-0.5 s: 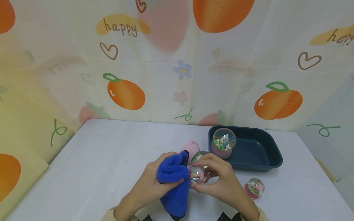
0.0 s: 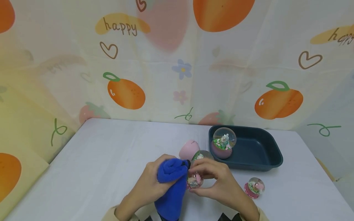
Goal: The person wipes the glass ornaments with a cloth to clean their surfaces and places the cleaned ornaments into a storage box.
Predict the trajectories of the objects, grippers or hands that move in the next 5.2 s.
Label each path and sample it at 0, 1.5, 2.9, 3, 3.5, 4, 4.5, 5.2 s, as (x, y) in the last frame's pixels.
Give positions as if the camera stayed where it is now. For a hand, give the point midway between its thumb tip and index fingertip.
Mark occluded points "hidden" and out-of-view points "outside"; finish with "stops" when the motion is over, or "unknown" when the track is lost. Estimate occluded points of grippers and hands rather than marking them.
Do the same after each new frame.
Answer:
small snow globe with dark pink base: (194, 180) (197, 181) (197, 174) (196, 173) (197, 174) (195, 175) (194, 175) (196, 178)
left hand: (177, 169) (183, 175) (178, 166) (176, 164) (180, 167) (180, 173) (177, 168) (182, 171)
right hand: (187, 180) (190, 182) (188, 173) (189, 171) (189, 172) (186, 173) (186, 175) (187, 178)

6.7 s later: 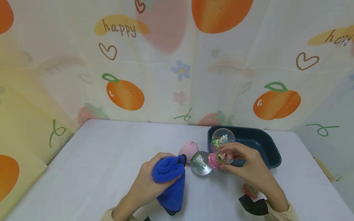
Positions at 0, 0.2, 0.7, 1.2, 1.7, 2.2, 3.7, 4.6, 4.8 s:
blue cleaning cloth: (171, 181) (171, 182) (172, 182) (172, 182) (172, 182) (172, 182) (162, 173) stops
small snow globe with dark pink base: (221, 158) (232, 155) (240, 154) (239, 155) stops
large snow globe with light pink base: (196, 158) (196, 158) (196, 158) (196, 158) (196, 158) (196, 158) (193, 162) (190, 173) (189, 179)
right hand: (217, 159) (227, 154) (234, 154) (232, 153) (232, 154) (233, 152) (192, 170) (183, 182) (186, 184)

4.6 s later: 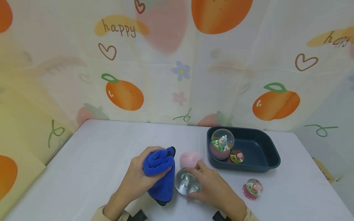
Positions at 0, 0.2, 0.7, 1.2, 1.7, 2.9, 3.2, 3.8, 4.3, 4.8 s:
blue cleaning cloth: (161, 173) (161, 173) (161, 173) (161, 173) (167, 179) (163, 178) (172, 183) (171, 185) (165, 183) (177, 183)
large snow globe with light pink base: (189, 174) (187, 179) (190, 181) (191, 183) (192, 184) (200, 178) (202, 174) (203, 178) (202, 183) (204, 172)
left hand: (165, 159) (165, 159) (165, 160) (166, 160) (172, 165) (169, 162) (177, 170) (177, 168) (171, 165) (182, 171)
right hand: (182, 183) (186, 184) (190, 174) (191, 179) (190, 179) (198, 175) (202, 170) (202, 173) (203, 177) (204, 169)

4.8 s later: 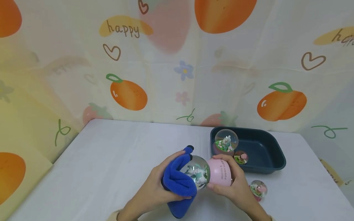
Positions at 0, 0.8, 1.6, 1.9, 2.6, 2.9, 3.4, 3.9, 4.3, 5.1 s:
blue cleaning cloth: (179, 182) (174, 184) (171, 184) (176, 186) (172, 187) (170, 188) (176, 185) (176, 184) (178, 187) (178, 187)
large snow globe with light pink base: (206, 173) (205, 178) (202, 181) (202, 182) (204, 193) (204, 192) (207, 177) (209, 174) (209, 174) (206, 176)
left hand: (184, 171) (180, 167) (177, 165) (184, 173) (178, 172) (178, 173) (183, 172) (182, 169) (184, 173) (183, 175)
right hand: (207, 169) (205, 171) (202, 176) (202, 176) (205, 185) (205, 184) (208, 171) (211, 170) (211, 169) (207, 170)

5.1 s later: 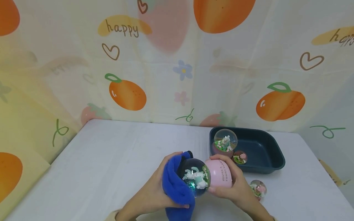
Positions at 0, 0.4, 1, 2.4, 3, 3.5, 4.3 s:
large snow globe with light pink base: (205, 176) (206, 172) (203, 174) (198, 180) (196, 186) (196, 187) (195, 189)
right hand: (206, 170) (206, 165) (202, 170) (198, 180) (194, 187) (195, 189) (194, 195)

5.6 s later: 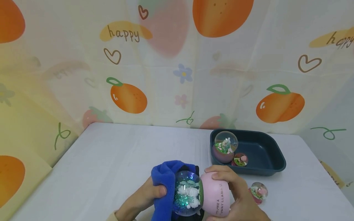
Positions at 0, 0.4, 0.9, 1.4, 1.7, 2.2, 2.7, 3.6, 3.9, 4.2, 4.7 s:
blue cleaning cloth: (166, 187) (171, 185) (177, 185) (177, 186) (175, 191) (178, 187) (177, 185) (183, 188) (182, 188) (183, 188) (176, 182)
large snow globe with light pink base: (201, 194) (203, 183) (201, 180) (203, 178) (206, 183) (206, 175) (206, 172) (209, 178) stops
left hand: (171, 180) (180, 175) (183, 173) (180, 173) (179, 175) (183, 175) (182, 169) (187, 171) (187, 172) (187, 171) (177, 165)
right hand: (207, 192) (208, 184) (204, 184) (209, 174) (212, 172) (211, 169) (211, 171) (206, 172) (205, 171) (201, 173) (203, 173)

